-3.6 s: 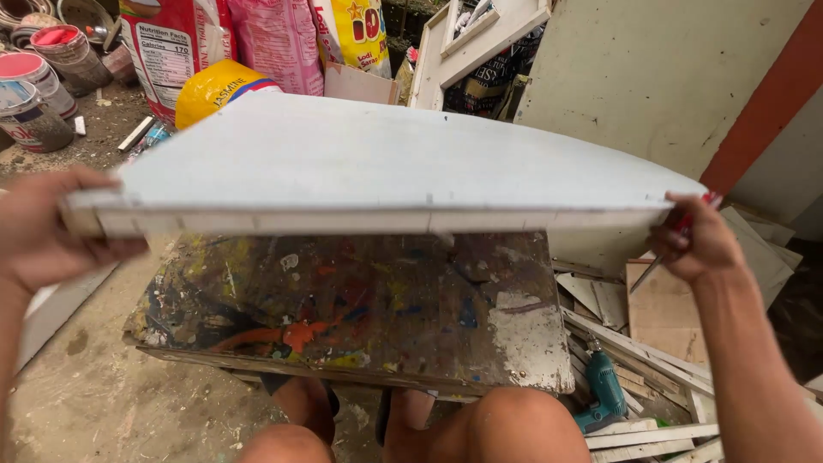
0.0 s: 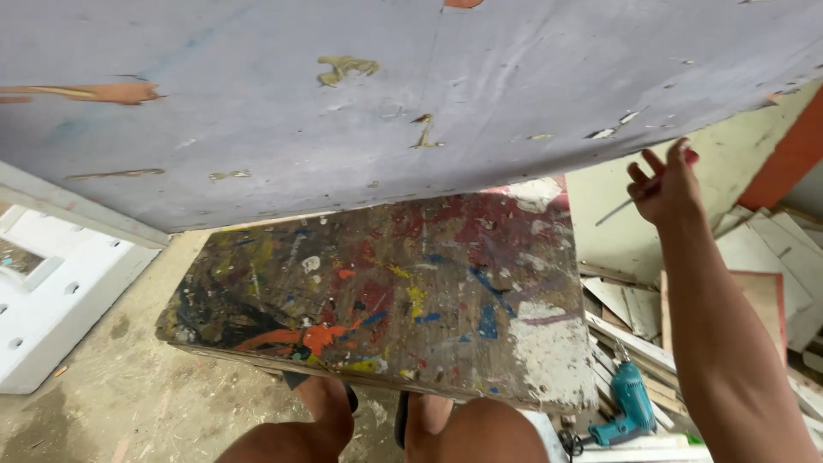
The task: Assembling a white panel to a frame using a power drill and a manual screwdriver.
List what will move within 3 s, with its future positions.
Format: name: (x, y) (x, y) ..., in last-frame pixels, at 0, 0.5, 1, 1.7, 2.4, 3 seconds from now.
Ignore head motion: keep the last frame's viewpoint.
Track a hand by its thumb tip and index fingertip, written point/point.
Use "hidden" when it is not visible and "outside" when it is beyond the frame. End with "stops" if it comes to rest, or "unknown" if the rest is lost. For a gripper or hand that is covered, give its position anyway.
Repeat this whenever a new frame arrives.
arched white panel with frame: (386, 103) (401, 97) (384, 178) (391, 239) (431, 218) (437, 214)
red-handled screwdriver: (653, 184) (676, 204) (736, 267) (687, 283) (569, 304) (495, 357)
right hand: (685, 134)/(666, 141) (708, 156)/(686, 179) (702, 231)/(713, 242) (661, 260)/(674, 258) (532, 321)/(516, 300) (472, 380)/(462, 353)

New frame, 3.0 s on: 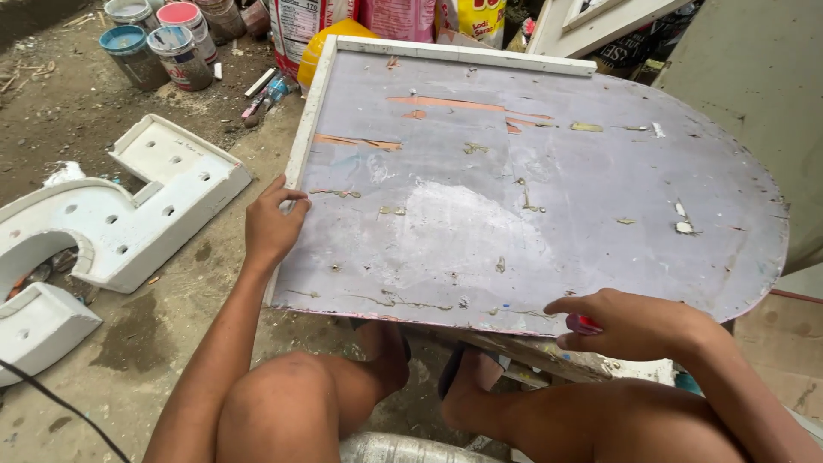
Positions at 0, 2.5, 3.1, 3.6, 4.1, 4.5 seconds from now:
arched white panel with frame: (508, 193) (466, 225) (466, 225) (474, 201) (493, 196) (493, 196)
red-handled screwdriver: (583, 324) (600, 415) stops
wood strip with yellowish face: hidden outside outside outside (499, 297) (480, 301)
right hand: (561, 338)/(547, 316) outside outside outside (509, 314)/(495, 285) (488, 313)/(475, 287)

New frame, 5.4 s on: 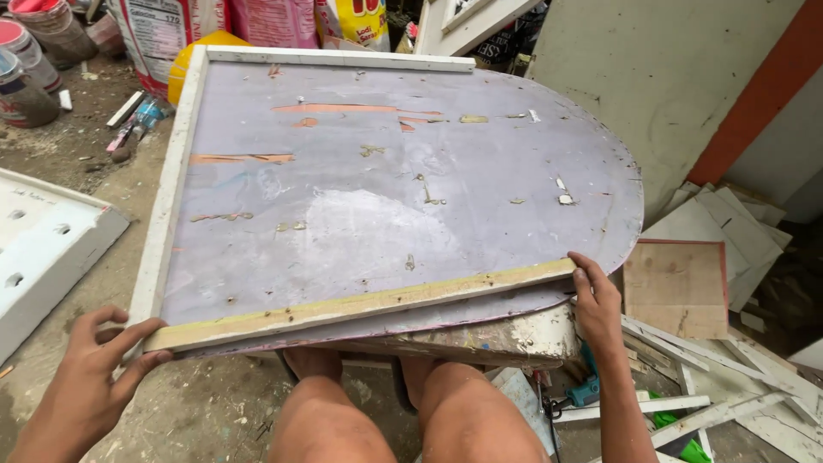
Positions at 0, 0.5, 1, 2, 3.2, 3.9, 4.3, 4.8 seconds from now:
wood strip with yellowish face: (366, 305) (364, 311) (365, 312) (367, 309) (364, 68) (348, 60) stops
left hand: (158, 359)/(163, 329) (156, 357)/(153, 327) (153, 357)/(152, 329) (153, 354)/(154, 328) (283, 83)/(273, 58) (244, 63)/(237, 58) (247, 71)/(237, 57) (256, 71)/(231, 55)
right hand: (579, 271)/(570, 254) (588, 279)/(574, 261) (582, 286)/(575, 264) (576, 290)/(578, 263) (432, 104)/(445, 83) (422, 86)/(449, 71) (422, 86)/(449, 69) (435, 81)/(472, 64)

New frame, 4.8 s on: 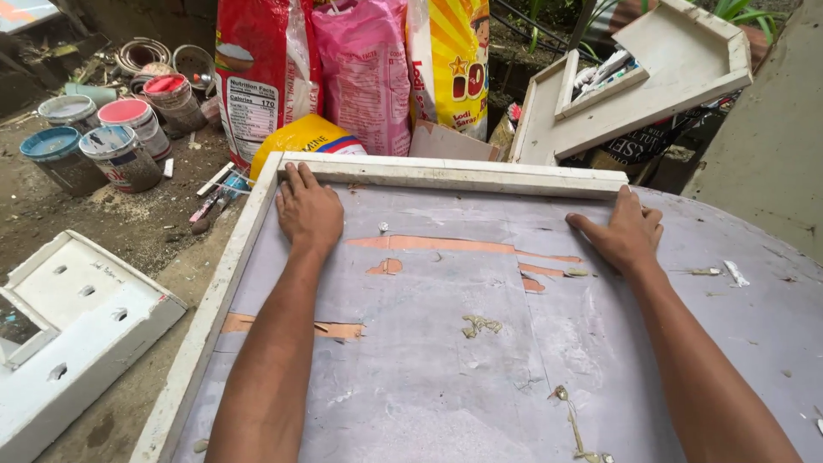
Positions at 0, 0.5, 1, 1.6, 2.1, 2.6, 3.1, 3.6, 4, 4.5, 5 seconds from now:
left hand: (327, 189)/(301, 168) (330, 192)/(304, 165) (330, 192)/(305, 164) (327, 192)/(307, 163) (324, 190)/(287, 163) (323, 192)/(286, 161) (321, 193)/(293, 160) (324, 192)/(291, 163) (306, 191)/(293, 173) (308, 192)/(301, 176) (335, 191)/(313, 161)
right hand: (568, 213)/(623, 188) (563, 207)/(620, 194) (563, 207)/(618, 192) (563, 207)/(619, 191) (563, 208)/(623, 191) (561, 206)/(623, 192) (562, 204)/(624, 193) (563, 203)/(623, 192) (562, 204)/(622, 193) (564, 206)/(621, 193) (592, 201)/(637, 190)

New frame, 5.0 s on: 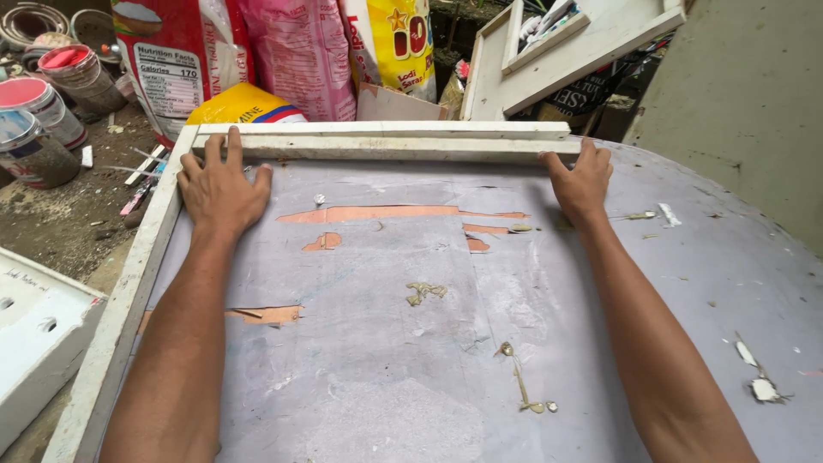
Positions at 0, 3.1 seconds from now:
wood strip with yellowish face: (392, 148) (485, 292)
left hand: (263, 167)/(234, 134) (452, 320)/(457, 316)
right hand: (537, 157)/(581, 143) outside

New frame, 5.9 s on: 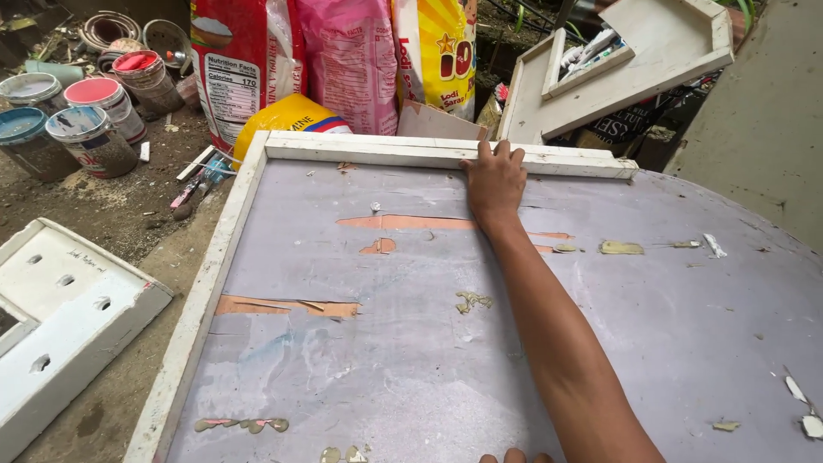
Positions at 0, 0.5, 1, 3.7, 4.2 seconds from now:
white wood strip: (450, 157) (444, 157) (479, 171) stops
right hand: (463, 161)/(480, 154) (470, 166)/(480, 157) outside unknown

